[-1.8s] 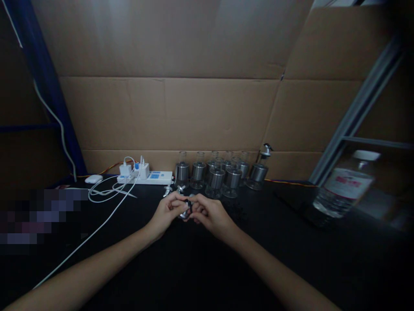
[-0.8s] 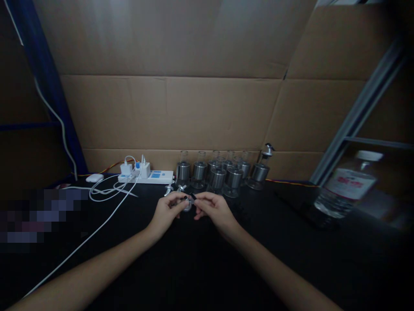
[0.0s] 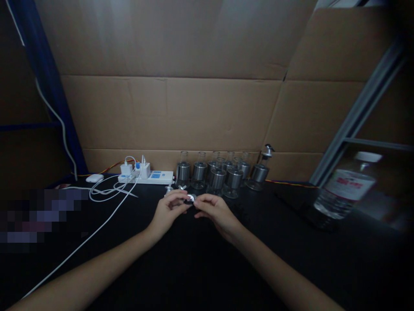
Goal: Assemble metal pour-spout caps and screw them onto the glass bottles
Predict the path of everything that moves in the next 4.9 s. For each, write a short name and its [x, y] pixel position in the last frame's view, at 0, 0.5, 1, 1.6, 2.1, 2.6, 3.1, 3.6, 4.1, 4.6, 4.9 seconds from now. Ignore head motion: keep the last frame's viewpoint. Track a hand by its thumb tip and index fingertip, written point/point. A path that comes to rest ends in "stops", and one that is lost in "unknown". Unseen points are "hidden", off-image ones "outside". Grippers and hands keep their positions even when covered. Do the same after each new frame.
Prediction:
metal pour-spout cap: [190, 199] [192, 198] [192, 200] [193, 200] [192, 200] [192, 199] [192, 201] [193, 202] [188, 202] [192, 210] [187, 202]
black spout stopper: [192, 202] [193, 205] [192, 207] [192, 207] [192, 207] [195, 205] [197, 208] [202, 210] [197, 208] [195, 205] hidden
left hand: [189, 206]/[190, 199] [190, 209]/[192, 199] [189, 208]/[191, 201] [190, 209]/[191, 203] [189, 208]/[192, 201] [191, 212]/[190, 203] [191, 212]/[189, 208] [186, 206]/[190, 206] [182, 202]/[187, 193] [192, 215]/[199, 204] [186, 207]/[191, 200]
right hand: [195, 202]/[195, 204] [198, 201]/[199, 202] [198, 204]/[199, 204] [197, 205]/[199, 205] [197, 203]/[199, 202] [198, 203]/[198, 197] [195, 218]/[191, 192] [195, 215]/[190, 192] [192, 218]/[187, 194] [193, 210]/[194, 200] [205, 191]/[207, 195]

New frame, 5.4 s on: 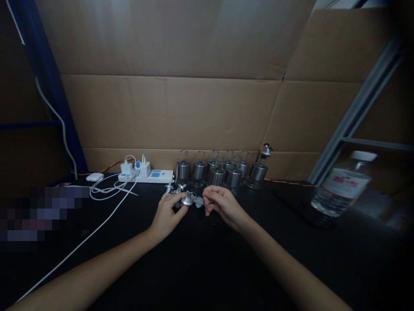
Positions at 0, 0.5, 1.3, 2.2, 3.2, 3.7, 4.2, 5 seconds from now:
metal pour-spout cap: [187, 200] [188, 201] [181, 192] [183, 195] [183, 192] [187, 192] [190, 191] [192, 196]
black spout stopper: hidden hidden hidden [208, 189] [188, 203] [192, 199] [195, 196] [197, 198]
left hand: [186, 204]/[190, 197] [187, 205]/[190, 199] [183, 197]/[181, 186] [185, 199]/[186, 195] [184, 197]/[179, 195] [190, 204]/[185, 195] [189, 204]/[190, 187] [187, 201]/[191, 195]
right hand: [205, 191]/[205, 196] [215, 190]/[216, 191] [216, 197]/[209, 195] [212, 188]/[208, 185] [188, 208]/[192, 197] [190, 206]/[193, 196] [194, 200]/[195, 190] [196, 199]/[197, 188]

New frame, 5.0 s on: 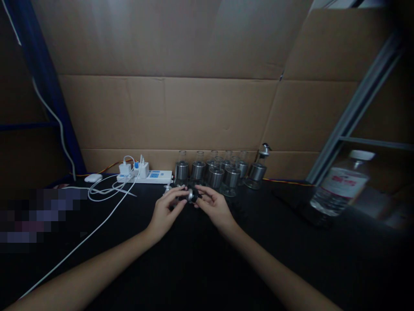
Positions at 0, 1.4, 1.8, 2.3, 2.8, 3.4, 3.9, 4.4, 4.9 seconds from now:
metal pour-spout cap: [190, 196] [189, 202] [188, 204] [189, 206] [192, 211] [185, 201] [187, 203] [188, 207] [188, 207]
black spout stopper: [195, 198] [194, 203] [193, 204] [195, 205] [197, 209] [192, 200] [194, 203] [193, 208] [195, 207]
left hand: [185, 201]/[189, 195] [190, 208]/[190, 192] [190, 210]/[190, 196] [191, 213]/[193, 196] [191, 218]/[196, 201] [189, 204]/[192, 196] [190, 204]/[194, 203] [192, 209]/[195, 206] [192, 212]/[194, 202]
right hand: [195, 199]/[195, 188] [197, 203]/[192, 203] [195, 206]/[192, 204] [194, 208]/[194, 202] [196, 211]/[195, 203] [194, 206]/[189, 196] [198, 207]/[192, 200] [197, 211]/[193, 207] [194, 212]/[194, 207]

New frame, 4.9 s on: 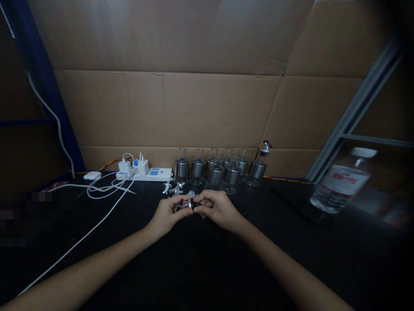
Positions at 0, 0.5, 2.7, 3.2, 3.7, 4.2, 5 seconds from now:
metal pour-spout cap: [188, 205] [188, 196] [183, 202] [183, 202] [183, 202] [190, 192] [194, 196]
black spout stopper: [195, 205] [195, 196] [188, 202] [189, 202] [189, 201] [196, 192] [199, 195]
left hand: [192, 210]/[194, 200] [170, 181]/[172, 168] unknown
right hand: [194, 210]/[194, 205] [194, 199]/[195, 193] [191, 205]/[190, 200] [191, 205]/[190, 200] [191, 205]/[190, 200] [196, 195]/[196, 190] [200, 199]/[198, 191]

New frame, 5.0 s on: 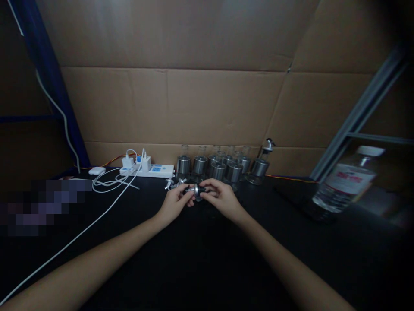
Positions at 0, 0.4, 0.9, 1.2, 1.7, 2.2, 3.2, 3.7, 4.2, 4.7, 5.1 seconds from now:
black spout stopper: [201, 190] [202, 195] [203, 196] [201, 193] [198, 188] [201, 193] [197, 190] [193, 193] hidden hidden hidden
left hand: [194, 191]/[196, 186] [195, 194]/[199, 194] [195, 199]/[201, 194] [194, 192]/[199, 189] [192, 188]/[195, 190] [195, 193]/[197, 197] [194, 194]/[195, 194] [192, 194]/[192, 192] [190, 194]/[198, 193] [194, 200]/[200, 198] [191, 195]/[196, 189]
right hand: [201, 194]/[200, 187] [200, 197]/[199, 193] [200, 199]/[201, 195] [199, 193]/[201, 189] [204, 192]/[200, 184] [204, 197]/[200, 193] [202, 194]/[193, 189] [214, 181]/[208, 170] [237, 175]/[232, 162] [234, 171]/[234, 164] [235, 173]/[236, 164]

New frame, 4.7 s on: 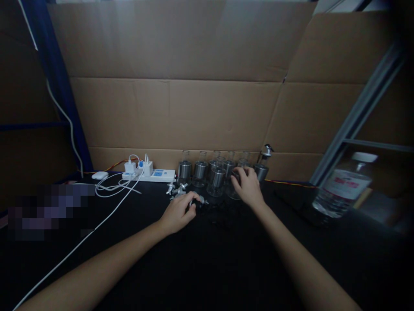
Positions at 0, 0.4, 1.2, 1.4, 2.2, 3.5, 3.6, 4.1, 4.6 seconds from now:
metal pour-spout cap: [193, 201] [190, 199] [178, 188] [178, 187] [176, 188] [197, 175] [197, 175] hidden hidden
black spout stopper: hidden hidden [185, 187] [184, 187] [182, 187] [196, 182] [197, 183] hidden hidden
glass bottle with steel sleeve: [235, 180] [238, 181] [199, 209] [194, 211] [194, 208] [194, 211] stops
left hand: [194, 205]/[200, 203] [192, 200]/[197, 194] [178, 185]/[180, 183] [178, 185]/[181, 183] [182, 186]/[181, 183] [201, 180]/[210, 177] [201, 181]/[210, 178] [207, 177]/[211, 185] [212, 172]/[213, 190]
right hand: [234, 177]/[234, 169] [235, 179]/[236, 169] [193, 211]/[188, 196] [187, 217]/[181, 200] [206, 191]/[202, 193] [204, 190]/[207, 197] [204, 190]/[207, 196] [197, 196]/[199, 185] [195, 197]/[192, 185]

